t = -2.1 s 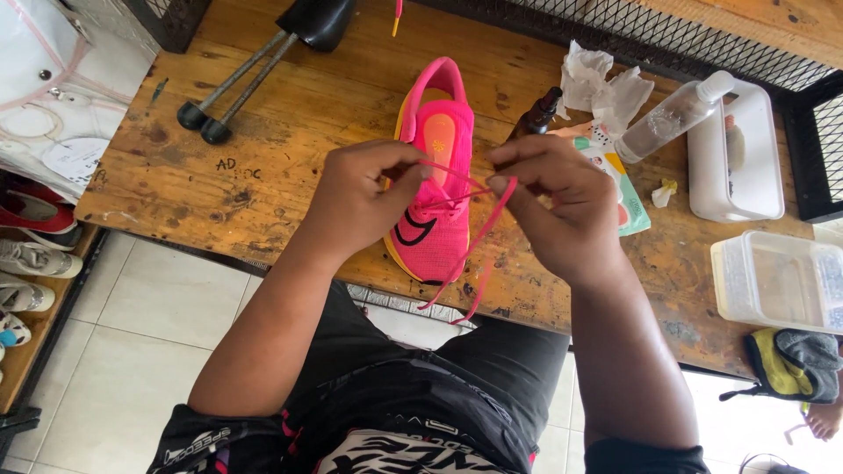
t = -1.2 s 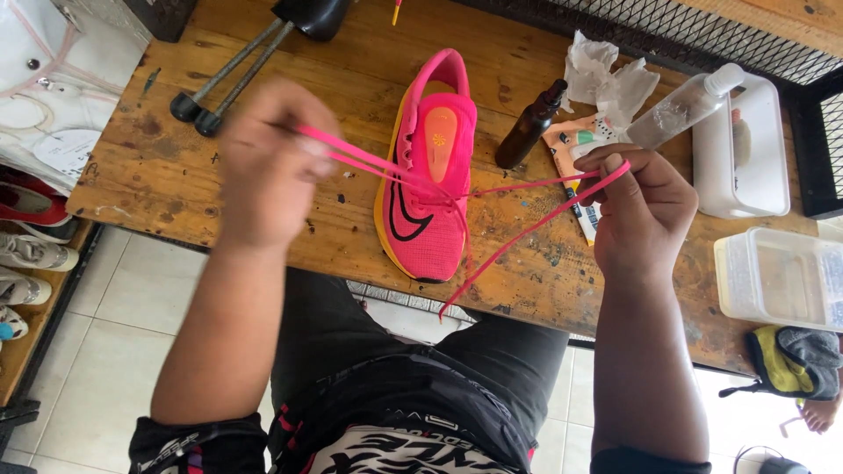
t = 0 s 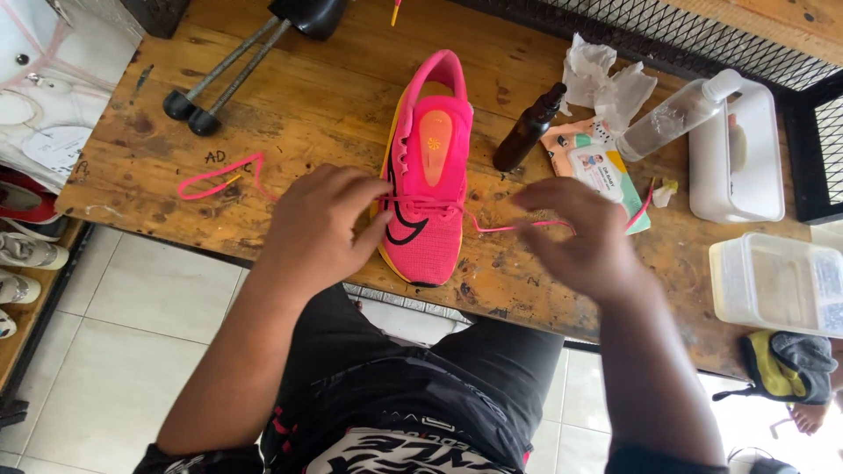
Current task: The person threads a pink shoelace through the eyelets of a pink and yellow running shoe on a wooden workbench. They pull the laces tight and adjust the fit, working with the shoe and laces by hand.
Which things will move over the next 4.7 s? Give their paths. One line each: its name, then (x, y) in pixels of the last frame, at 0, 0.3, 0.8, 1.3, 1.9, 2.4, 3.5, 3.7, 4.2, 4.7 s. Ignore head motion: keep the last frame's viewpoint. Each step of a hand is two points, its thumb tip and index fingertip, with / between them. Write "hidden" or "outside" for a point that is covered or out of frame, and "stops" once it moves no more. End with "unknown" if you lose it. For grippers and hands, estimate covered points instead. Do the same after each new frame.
pink shoelace: (429, 207) (428, 204) (425, 205) (425, 205) (425, 205) (435, 208) (440, 205) (446, 206) (459, 199) (501, 205)
left hand: (388, 214)/(389, 190) (396, 207)/(400, 191) (435, 144)/(458, 88) (424, 116)/(434, 90) (438, 137)/(456, 91) (425, 148)/(436, 92) (412, 156)/(427, 136) (429, 172)/(437, 165) (444, 205)/(450, 196) (492, 209)/(495, 210)
right hand: (518, 219)/(515, 203) (468, 207)/(467, 194) (468, 199)/(446, 184) (470, 198)/(458, 173) (476, 189)/(473, 162) (469, 211)/(474, 197) (482, 214)/(481, 200) (489, 207)/(486, 194) (512, 187)/(505, 193) (519, 191)/(514, 200)

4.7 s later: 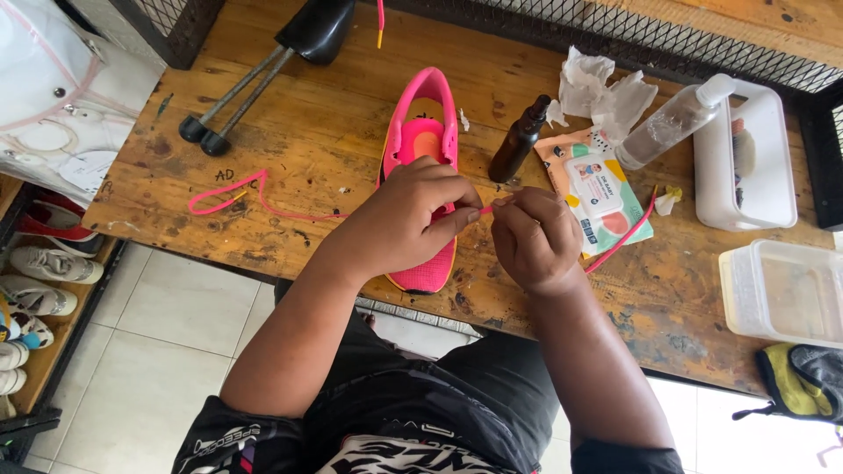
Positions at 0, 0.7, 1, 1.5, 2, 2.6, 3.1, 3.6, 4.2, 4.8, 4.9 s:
pink shoelace: (482, 211) (444, 212) (432, 209) (423, 211) (421, 214) (425, 221) (522, 215) (477, 251) (442, 264) (429, 253) (430, 253)
left hand: (476, 215)/(478, 217) (408, 216)/(408, 231) (373, 222)/(373, 238) (347, 229)/(348, 243) (340, 233)/(345, 240) (369, 239)/(375, 245) (511, 234)/(521, 215) (461, 268)/(462, 281) (413, 245)/(418, 263) (430, 230)/(439, 243) (427, 229)/(437, 241)
right hand: (503, 198)/(498, 207) (506, 192)/(512, 196) (514, 182)/(521, 184) (579, 160)/(585, 160) (627, 157)/(629, 157) (606, 159)/(610, 163) (537, 187)/(537, 201) (507, 198)/(508, 211) (468, 218)/(467, 229) (436, 260)/(431, 253) (437, 258)/(429, 254)

